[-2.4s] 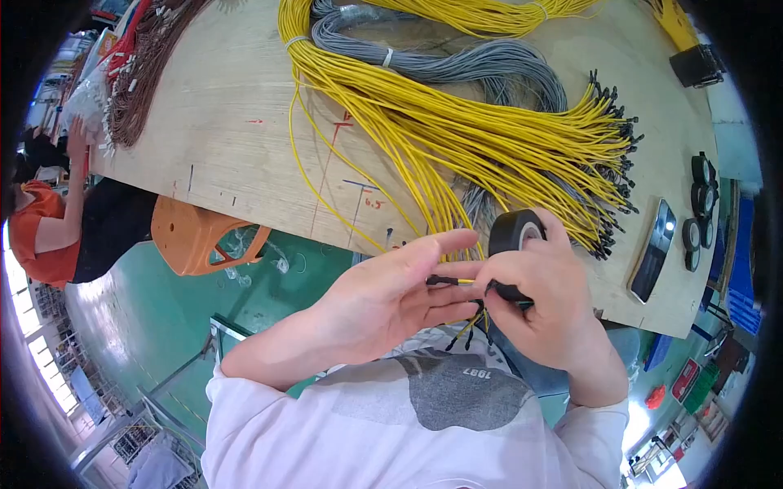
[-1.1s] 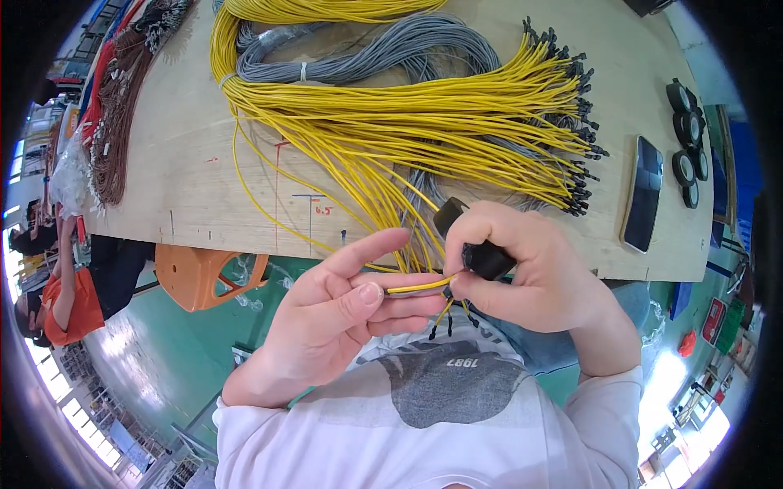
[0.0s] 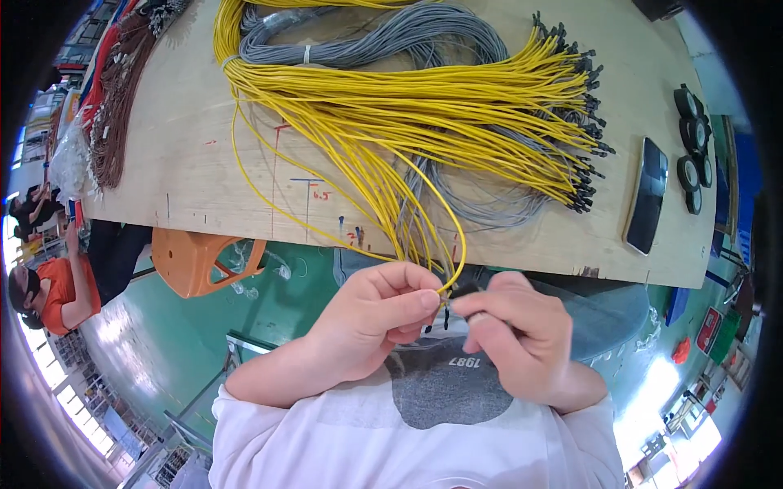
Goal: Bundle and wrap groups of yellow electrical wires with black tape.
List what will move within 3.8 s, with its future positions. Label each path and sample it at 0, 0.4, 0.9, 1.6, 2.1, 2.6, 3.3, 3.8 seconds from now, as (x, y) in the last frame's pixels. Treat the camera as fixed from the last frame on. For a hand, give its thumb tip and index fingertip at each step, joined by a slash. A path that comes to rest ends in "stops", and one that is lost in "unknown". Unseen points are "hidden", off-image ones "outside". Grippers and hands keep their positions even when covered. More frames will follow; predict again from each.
black electrical tape roll: (471, 315) (462, 320) (460, 300) (424, 299) (381, 323) (382, 229) (375, 348) hidden
yellow wire paired with gray wire: (453, 218) (457, 212) (453, 213) (423, 206) (387, 194) (391, 180) (419, 195) (417, 200)
left hand: (434, 292)/(436, 292) (425, 280)/(433, 276) (435, 295)/(444, 285) (408, 293)/(403, 295) (373, 281)/(365, 289) (387, 275)/(382, 256) (429, 329)/(426, 275) (485, 271)/(507, 277)
right hand: (476, 323)/(462, 310) (460, 328)/(448, 299) (469, 297)/(443, 271) (431, 299)/(421, 266) (418, 300)/(422, 286) (411, 267)/(423, 262) (435, 373)/(398, 257) (485, 296)/(492, 250)

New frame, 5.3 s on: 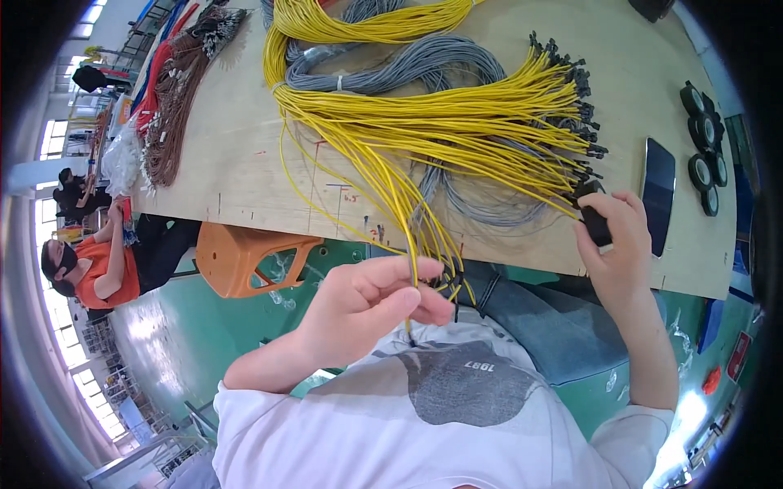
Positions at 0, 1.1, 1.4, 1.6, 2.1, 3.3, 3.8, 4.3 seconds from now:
black electrical tape roll: (593, 213) (607, 220) (612, 215) (611, 216) (606, 212) (421, 271) (433, 268) (466, 259)
yellow wire paired with gray wire: (405, 226) (430, 242) (422, 249) (421, 250) (446, 243) (413, 235) (422, 239) (450, 229)
yellow wire paired with gray wire: (538, 198) (549, 205) (557, 200) (557, 199) (556, 196) (518, 196) stops
left hand: (412, 295)/(440, 270) (445, 300)/(463, 282) (451, 308)/(462, 290) (451, 305)/(456, 295) (462, 303)/(483, 271) (414, 308)/(426, 316) (431, 314)/(432, 313) (450, 300)/(452, 302)
right hand: (586, 224)/(587, 201) (594, 235)/(609, 204) (603, 227)/(618, 197) (601, 228)/(617, 198) (599, 223)/(612, 196) (424, 303)/(437, 252) (431, 292)/(448, 245) (454, 281)/(473, 243)

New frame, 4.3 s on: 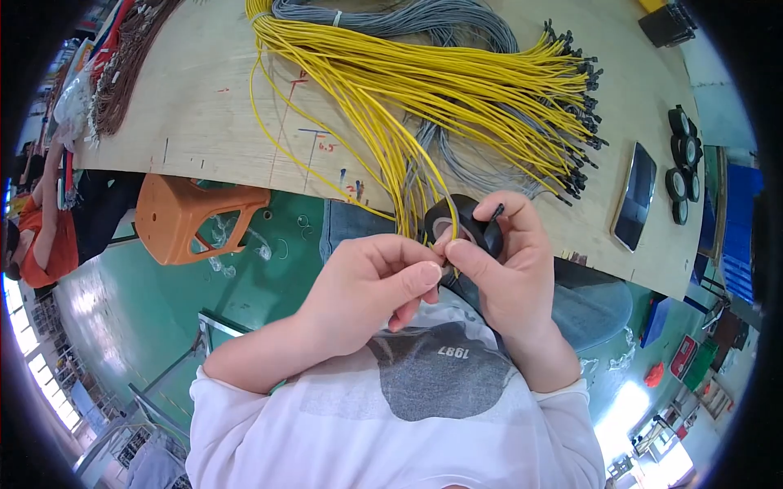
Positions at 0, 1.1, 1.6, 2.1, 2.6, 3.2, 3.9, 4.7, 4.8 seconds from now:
black electrical tape roll: (462, 229) (581, 198) (491, 169) (455, 158) (449, 164) (458, 165) (464, 163) (459, 238) (448, 223)
yellow wire paired with gray wire: (526, 171) (530, 175) (433, 155) (410, 151) (404, 143) (429, 122) (422, 160) (449, 149) (449, 150)
left hand: (441, 274)/(439, 277) (506, 238)/(519, 218) (461, 219)/(474, 206) (344, 145)/(405, 162) (379, 177)/(410, 162) (375, 187)/(397, 167) (423, 225)/(419, 208) (424, 231)/(432, 222) (423, 235)/(424, 226)
right hand: (448, 253)/(470, 213) (568, 214)/(570, 200) (469, 231)/(487, 193) (456, 202)/(441, 177) (452, 217)/(432, 191) (461, 208)/(453, 182) (464, 226)/(451, 192) (446, 230)/(439, 202) (443, 227)/(436, 191)

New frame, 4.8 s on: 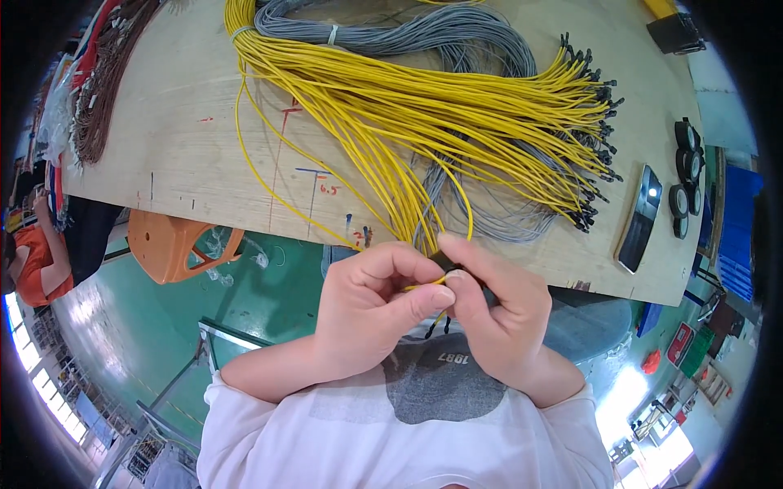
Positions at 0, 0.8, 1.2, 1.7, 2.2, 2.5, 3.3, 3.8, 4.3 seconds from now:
black electrical tape roll: (462, 276) (406, 239) (481, 346) (513, 308) (569, 296) (587, 225) (620, 225) (581, 229) (480, 238)
yellow wire paired with gray wire: (466, 203) (399, 174) (474, 212) (445, 224) (381, 176) (404, 213) (457, 207) hidden hidden
yellow wire paired with gray wire: hidden hidden hidden hidden hidden (537, 203) (570, 213) (509, 219) (441, 180)
left hand: (439, 293)/(439, 281) (411, 287)/(418, 280) (471, 310)/(479, 268) (488, 299)/(492, 285) (379, 286)/(381, 287) (397, 302)/(405, 282) (462, 287)/(465, 250) (517, 289)/(516, 278) (418, 268)/(430, 257)
right hand: (457, 280)/(451, 244) (436, 260)/(413, 214) (541, 392)/(546, 267) (491, 310)/(484, 289) (566, 300)/(564, 305) (567, 240)/(583, 226) (608, 240)/(632, 209) (547, 313)/(591, 251) (478, 278)/(481, 263)

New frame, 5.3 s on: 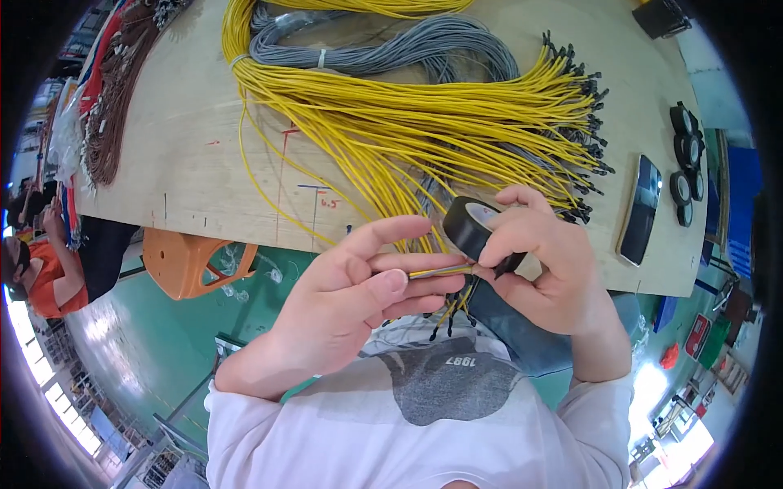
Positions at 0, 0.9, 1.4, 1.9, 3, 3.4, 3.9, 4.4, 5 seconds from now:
black electrical tape roll: (482, 232) (529, 238) (468, 310) (450, 294) (401, 228) (473, 334) (511, 307) (554, 258) (587, 213)
yellow wire paired with gray wire: (440, 183) (466, 214) (467, 220) (456, 215) (433, 191) (464, 216) (426, 220) (409, 250) (407, 222)
left hand: (408, 271)/(423, 223) (442, 283)/(441, 275) (445, 295)/(445, 288) (429, 287)/(425, 283) (409, 281)/(408, 271) (455, 330)/(471, 272) (485, 288)/(494, 287) (463, 316)/(459, 312) (388, 299)/(381, 268)
right hand: (492, 272)/(490, 263) (526, 294)/(524, 271) (470, 291)/(462, 275) (454, 297)/(446, 259) (433, 261)/(433, 242) (520, 368)/(518, 263) (489, 302)/(492, 289) (497, 343)/(495, 349) (574, 235)/(578, 215)

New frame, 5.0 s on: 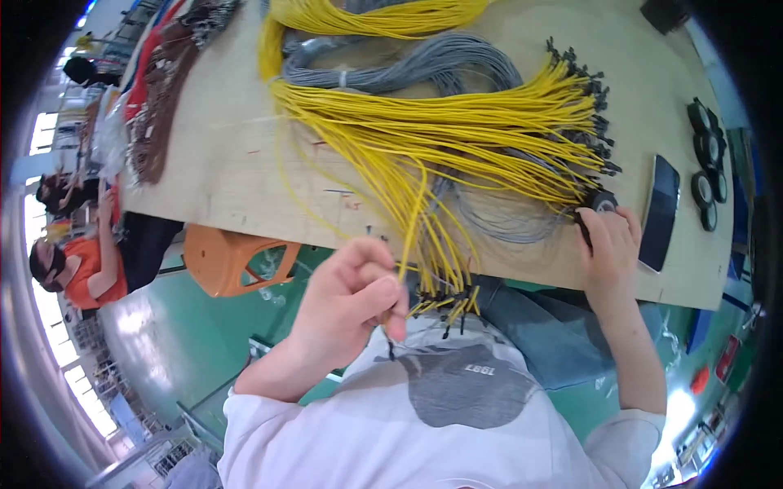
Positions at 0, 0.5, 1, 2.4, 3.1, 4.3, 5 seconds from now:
black electrical tape roll: (596, 210) (619, 216) (634, 194) (414, 262) (411, 244) (496, 240) (579, 249)
yellow wire paired with gray wire: (415, 220) (414, 250) (333, 189) (406, 202) (388, 286) (421, 262) hidden
left hand: (392, 286)/(387, 260) (422, 310)/(428, 311) (390, 276)/(387, 253) (380, 316)/(403, 292) (370, 317)/(380, 307) (409, 307)/(420, 321) (536, 266)/(547, 249)
right hand: (585, 234)/(585, 211) (602, 228)/(617, 202) (618, 198)/(629, 170) (415, 317)/(395, 312) (414, 282)/(398, 250) (502, 294)/(517, 256) (560, 251)/(569, 237)

